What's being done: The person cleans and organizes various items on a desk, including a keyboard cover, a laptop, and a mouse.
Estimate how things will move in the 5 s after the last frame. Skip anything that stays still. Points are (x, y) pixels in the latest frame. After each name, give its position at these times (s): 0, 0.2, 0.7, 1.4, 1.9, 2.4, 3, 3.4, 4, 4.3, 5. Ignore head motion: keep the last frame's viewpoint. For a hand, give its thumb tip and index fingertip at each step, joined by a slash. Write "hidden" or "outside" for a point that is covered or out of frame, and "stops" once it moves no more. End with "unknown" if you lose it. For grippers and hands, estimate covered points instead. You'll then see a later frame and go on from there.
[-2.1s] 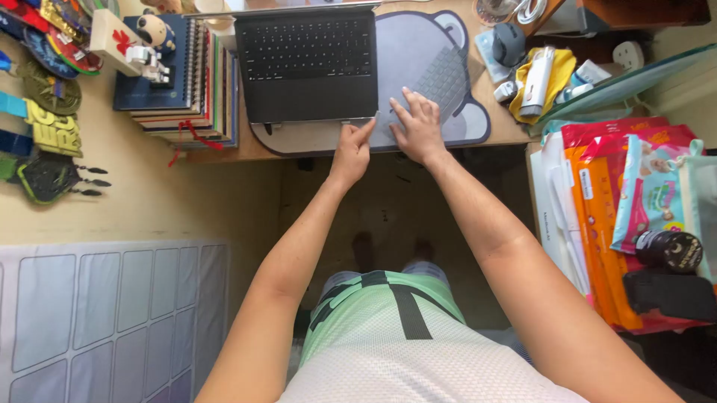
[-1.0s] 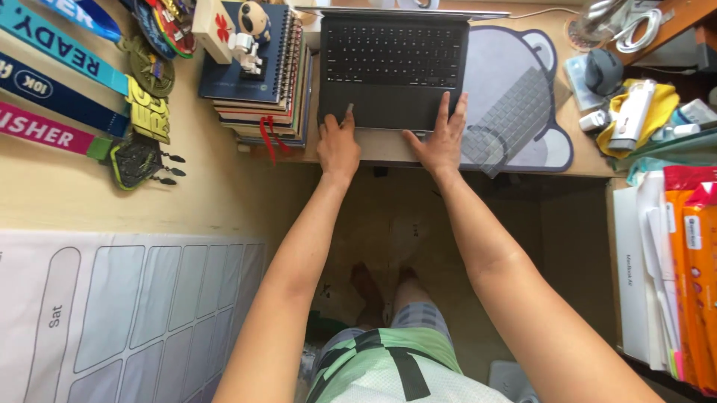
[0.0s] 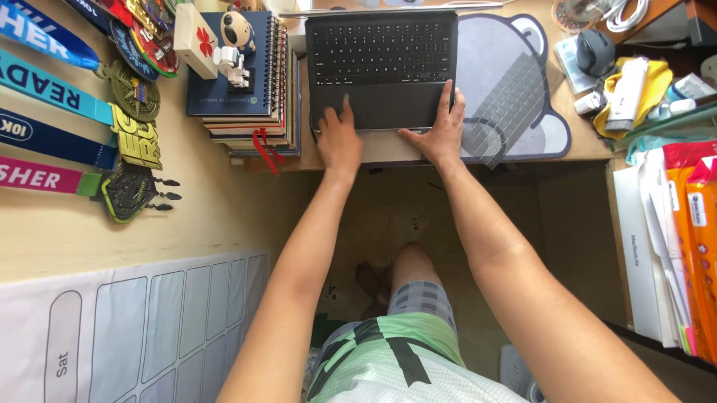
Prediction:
thin pinkish cleaning pen: (345, 104) (320, 101) (339, 98) (384, 137) (382, 150) stops
small grey cleaning pen cap: (346, 97) (320, 95) (338, 92) (393, 118) (415, 123) (377, 132) hidden hidden hidden hidden hidden
left hand: (346, 133)/(343, 104) (331, 131)/(318, 100) (342, 129)/(336, 97) (385, 140)/(383, 129) (366, 160)/(374, 148) (368, 138)/(371, 134) (350, 123)/(355, 115) (346, 129)/(342, 108) (355, 120)/(358, 101) (352, 129)/(355, 123) (361, 104)/(363, 101)
right hand: (400, 134)/(455, 78) (401, 132)/(454, 78) (405, 132)/(459, 79) (396, 119)/(401, 99) (421, 118)/(423, 114) (380, 135)/(378, 127) (424, 127)/(448, 93) (419, 130)/(440, 94) (421, 128)/(446, 93) (420, 125)/(447, 91) (427, 120)/(455, 89)

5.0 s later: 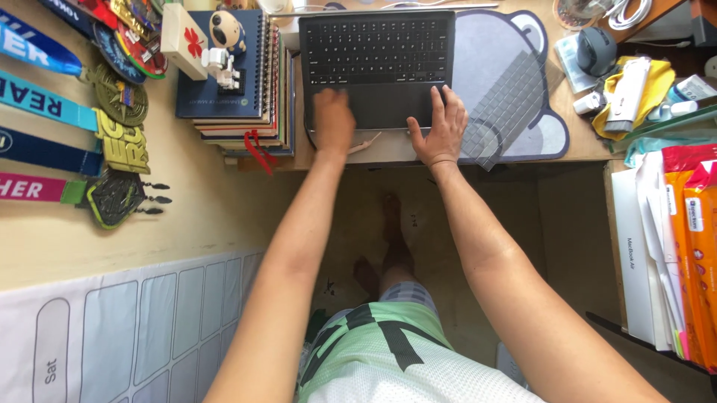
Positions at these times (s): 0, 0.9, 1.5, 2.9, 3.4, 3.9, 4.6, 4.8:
small grey cleaning pen cap: hidden hidden (407, 125) (439, 130) hidden hidden hidden (433, 130)
left hand: (342, 101)/(344, 98) (357, 116)/(361, 101) (397, 141)/(409, 124) (433, 136)/(440, 133) (412, 145)/(417, 140) (390, 160)/(393, 157) (423, 137)/(427, 134) (424, 132)/(426, 131)
right hand: (408, 118)/(436, 86) (418, 113)/(446, 85) (449, 102)/(474, 81) (466, 105)/(448, 96) (435, 145)/(444, 144) (428, 145)/(431, 145) (430, 137)/(433, 136) (437, 128)/(440, 127)

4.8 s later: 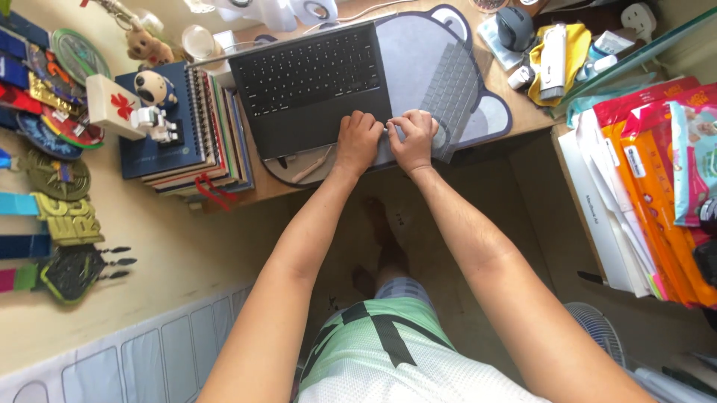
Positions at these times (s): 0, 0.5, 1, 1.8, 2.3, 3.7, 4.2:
left hand: (377, 132)/(379, 130) (376, 107)/(380, 106) (379, 98)/(383, 97) (380, 44)/(367, 28) (314, 54)/(305, 56) (276, 138)/(261, 124) (299, 138)/(281, 124)
right hand: (389, 125)/(390, 123) (396, 120)/(396, 110) (398, 122)/(396, 105) (397, 122)/(398, 100) (341, 95)/(334, 72) (345, 123)/(338, 101) (359, 118)/(354, 94)

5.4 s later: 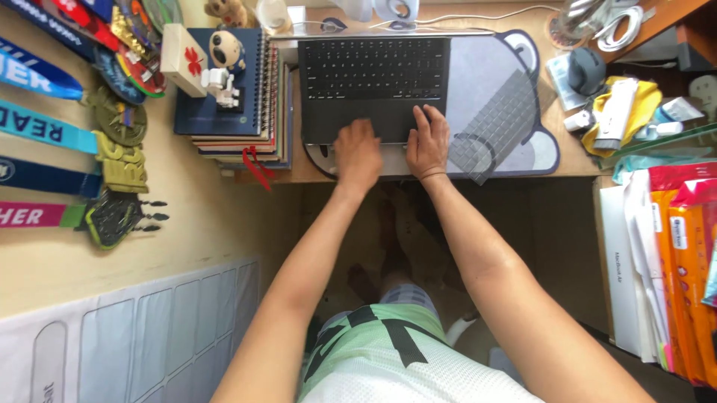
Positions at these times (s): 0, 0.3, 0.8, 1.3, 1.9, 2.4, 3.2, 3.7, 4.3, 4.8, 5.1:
translucent keyboard cover: (495, 124) (495, 124) (495, 124) (495, 124) (495, 124) (495, 124) (495, 130) (506, 138) (429, 91) (374, 78) (366, 78)
small grey cleaning pen cap: hidden hidden hidden hidden hidden (436, 125) (451, 109) stops
left hand: (378, 142)/(367, 122) (391, 136)/(383, 113) (382, 139)/(383, 119) (381, 134)/(388, 124) (373, 116)/(377, 107) (453, 126)/(454, 118) (458, 135)/(460, 133) (485, 161)/(470, 149) (369, 103)/(369, 64) (317, 77)/(315, 57) (328, 78)/(317, 62)
right hand: (414, 131)/(417, 106) (415, 132)/(419, 107) (418, 128)/(425, 102) (419, 129)/(426, 104) (421, 131)/(425, 107) (467, 124)/(458, 120) (488, 143)/(524, 130) (510, 147)/(515, 140) (481, 92)/(486, 83) (430, 72)/(434, 72) (385, 94)/(394, 63)

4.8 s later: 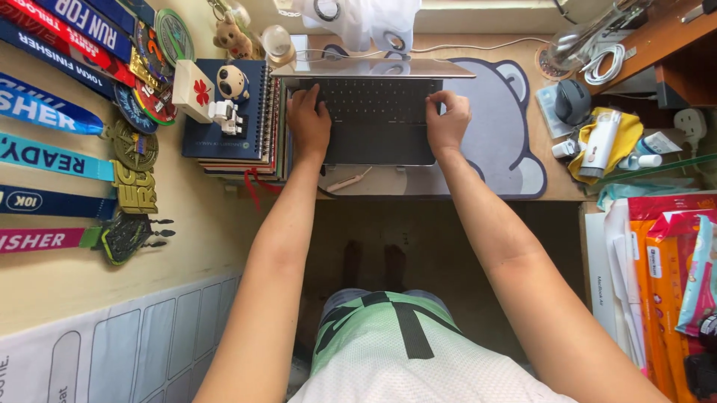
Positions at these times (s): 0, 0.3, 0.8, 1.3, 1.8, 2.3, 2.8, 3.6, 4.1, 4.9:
thin pinkish cleaning pen: (350, 181) (350, 181) (350, 181) (350, 181) (350, 181) (369, 169) (415, 169) (496, 169) (482, 171) (471, 179)
small grey cleaning pen cap: (451, 128) (451, 128) (451, 128) (451, 128) (451, 128) (451, 128) (467, 142) (499, 154) (487, 156) (477, 170)
left hand: (320, 104)/(318, 85) (331, 105)/(321, 90) (346, 113)/(330, 85) (350, 113)/(330, 83) (344, 128)/(345, 120) (364, 176)/(361, 170) (447, 174)/(446, 171) (509, 176)/(511, 182) (492, 178)/(493, 183) (488, 186)/(489, 176)
right hand: (429, 99)/(433, 99) (385, 120)/(394, 92) (368, 128)/(378, 95) (379, 120)/(391, 88) (401, 141)/(394, 126) (458, 147)/(459, 114) (474, 143)/(477, 141) (528, 160)/(527, 148) (510, 163)/(510, 150) (494, 179)/(494, 169)

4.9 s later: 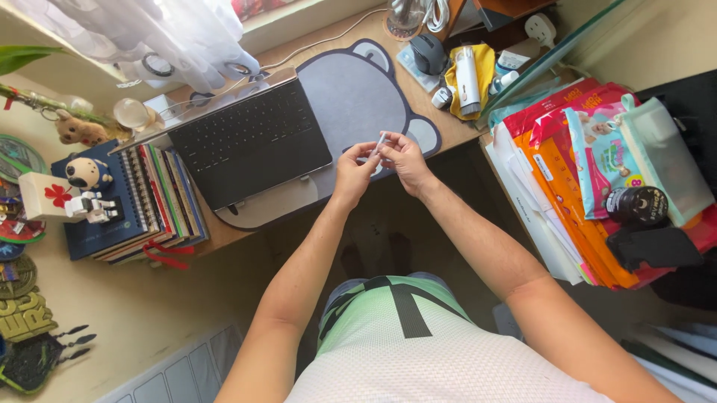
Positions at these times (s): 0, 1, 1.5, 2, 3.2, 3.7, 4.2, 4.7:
thin pinkish cleaning pen: (375, 151) (385, 155) (404, 147) (380, 111) (361, 107) (358, 87) (391, 103) hidden
small grey cleaning pen cap: (382, 139) (377, 147) (393, 136) (382, 100) (365, 99) (360, 77) (395, 96) hidden
white cleaning kit case: (466, 81) (466, 81) (466, 81) (467, 61) (394, 138) (401, 132) stops
left hand: (379, 153)/(377, 143) (387, 154)/(384, 145) (400, 140)/(403, 140) (377, 103)/(388, 113) (369, 99)/(359, 100) (364, 88)/(364, 84) (382, 99)/(377, 83) (371, 129)/(358, 111)
right hand: (383, 144)/(382, 134) (379, 167)/(379, 154) (406, 148)/(406, 143) (464, 79)/(473, 54) (390, 110)/(386, 121) (398, 105)/(392, 112) (391, 107)/(386, 116) (397, 117)/(397, 110)

